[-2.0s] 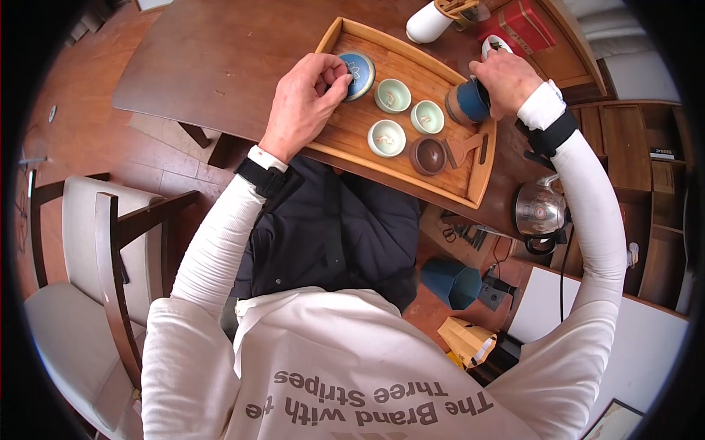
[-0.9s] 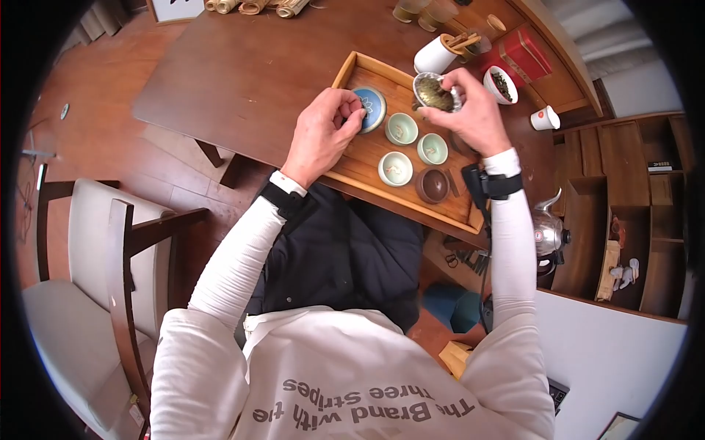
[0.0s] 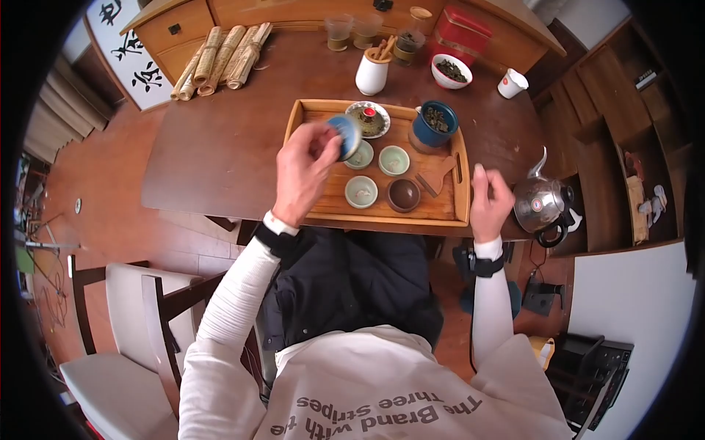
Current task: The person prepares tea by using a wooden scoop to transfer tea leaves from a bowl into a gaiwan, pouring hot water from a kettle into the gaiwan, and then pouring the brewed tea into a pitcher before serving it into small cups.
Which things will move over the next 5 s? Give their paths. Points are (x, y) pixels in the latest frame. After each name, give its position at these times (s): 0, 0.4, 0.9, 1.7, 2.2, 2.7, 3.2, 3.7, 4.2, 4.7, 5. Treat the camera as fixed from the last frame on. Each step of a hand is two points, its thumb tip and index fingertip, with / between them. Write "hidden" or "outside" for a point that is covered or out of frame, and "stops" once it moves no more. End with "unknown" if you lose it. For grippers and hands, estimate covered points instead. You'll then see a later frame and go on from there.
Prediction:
blue pitcher lid with red knob: (343, 137) (446, 117) (440, 115) stops
green-gold gaiwan lid with red knob: (367, 118) (367, 118) (370, 113) (375, 106) (315, 157) stops
steel gooseneck kettle: (540, 203) (540, 203) (538, 204) (547, 183) (460, 131) (440, 131) (418, 111) (418, 115) stops
left hand: (338, 139)/(333, 134) (447, 114)/(439, 106) (422, 110)/(415, 96) (368, 103)/(360, 98) (311, 160)/(303, 150) (313, 163)/(303, 154) unknown
right hand: (476, 169)/(477, 181) (537, 245)/(527, 252) (570, 231)/(565, 229) (606, 203)/(589, 209) (495, 98)/(489, 96) (435, 91)/(439, 87) (385, 68)/(400, 63) (388, 69)/(403, 66) (393, 71)/(406, 64) (390, 75)/(402, 65) (396, 77)/(407, 67)

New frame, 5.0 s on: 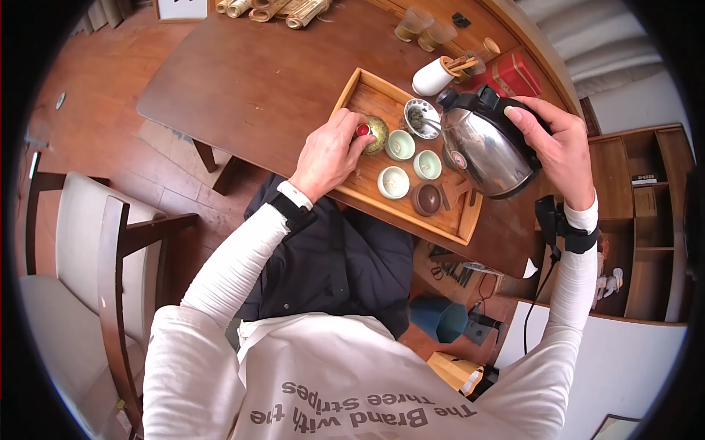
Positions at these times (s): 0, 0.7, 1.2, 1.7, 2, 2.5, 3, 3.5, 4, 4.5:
blue pitcher lid with red knob: (481, 143) (481, 143) (481, 143) (481, 143) (481, 143) (481, 143) (481, 143) (481, 143) (482, 144) (486, 121)
patterned gaiwan bowl: (421, 119) (421, 119) (421, 119) (421, 119) (421, 119) (421, 119) (423, 119) (418, 116) (525, 174) (516, 158)
green-gold gaiwan lid with red knob: (370, 134) (372, 134) (374, 136) (375, 135) (375, 135) (431, 122) (434, 119) (431, 117) (540, 178) (528, 160)
steel gooseneck kettle: (488, 144) (530, 175) (538, 241) (523, 245) (530, 249) stops
left hand: (371, 138)/(362, 125) (369, 137)/(364, 124) (369, 139)/(366, 124) (371, 137)/(366, 124) (371, 137)/(365, 124) (429, 119)/(424, 110) (426, 115)/(423, 101) (394, 93)/(388, 87) (486, 140)/(482, 122) (495, 120)/(485, 111)
right hand: (511, 113)/(511, 106) (589, 183)/(579, 180) (562, 265)/(546, 268) (543, 279)/(530, 278) (547, 257)/(546, 257) (448, 171)/(465, 158) (421, 136)/(437, 113) (412, 130)/(438, 115) (521, 186)/(539, 176) (513, 172)/(529, 155)

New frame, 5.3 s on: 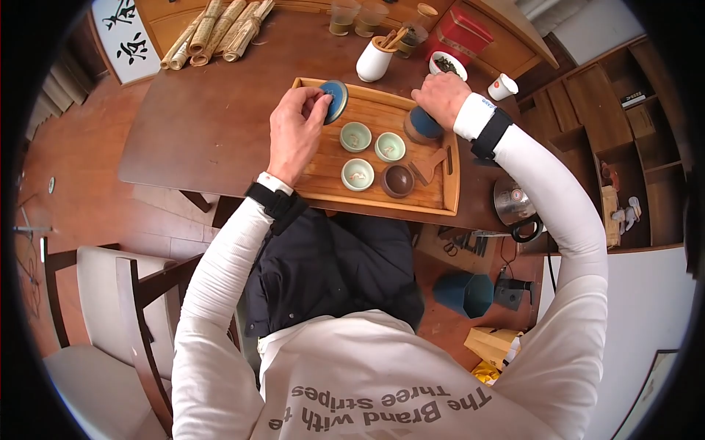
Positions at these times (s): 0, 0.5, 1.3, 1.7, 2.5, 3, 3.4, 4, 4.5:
blue pitcher lid with red knob: (333, 101) (386, 93) (449, 114) (448, 117) (439, 109) stops
patterned gaiwan bowl: (454, 113) (439, 113) (503, 81) (429, 37) (357, 93) (362, 101) stops
green-gold gaiwan lid with red knob: hidden hidden (506, 75) (432, 31) (359, 89) (364, 98) stops
left hand: (326, 97)/(319, 94) (383, 88)/(373, 81) (449, 108)/(441, 101) (446, 109)/(442, 99) (305, 141)/(303, 131) (305, 147)/(307, 138) stops
right hand: (432, 104)/(430, 101) (451, 113)/(435, 96) (497, 93)/(515, 71) (419, 49)/(440, 28) (349, 110)/(368, 85) (374, 111)/(388, 88) (542, 221)/(542, 222) (517, 227)/(519, 226) (486, 200)/(486, 196)

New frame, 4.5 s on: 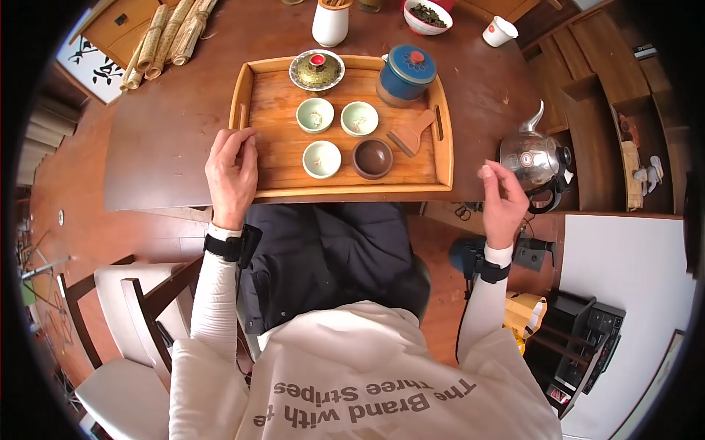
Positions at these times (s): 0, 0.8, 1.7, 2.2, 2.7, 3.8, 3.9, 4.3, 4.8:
bamboo tea tongs: hidden hidden outside outside outside (401, 184) (406, 193) (430, 180) (404, 152)
right hand: (486, 171)/(487, 165) (473, 110)/(472, 103) outside outside outside (418, 181)/(398, 168) (405, 206)/(378, 200) (432, 190)/(423, 171) (423, 163)/(413, 146)

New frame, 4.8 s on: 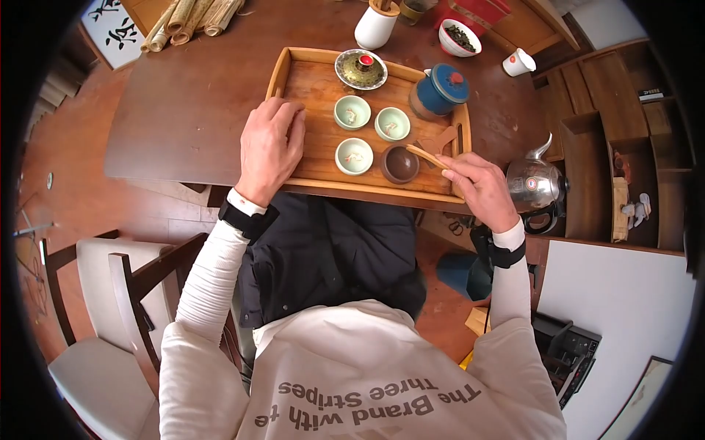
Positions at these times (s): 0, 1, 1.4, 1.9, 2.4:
bamboo tea tongs: (436, 162) (426, 153) (437, 156) (431, 155) (401, 182)
brown clay teacup: (400, 164) (400, 167) (409, 168) (401, 166) (419, 166)
right hand: (450, 174)/(443, 158) (440, 161)/(442, 151) (450, 165)/(453, 159) (446, 165)/(450, 155) (416, 216)/(417, 199)

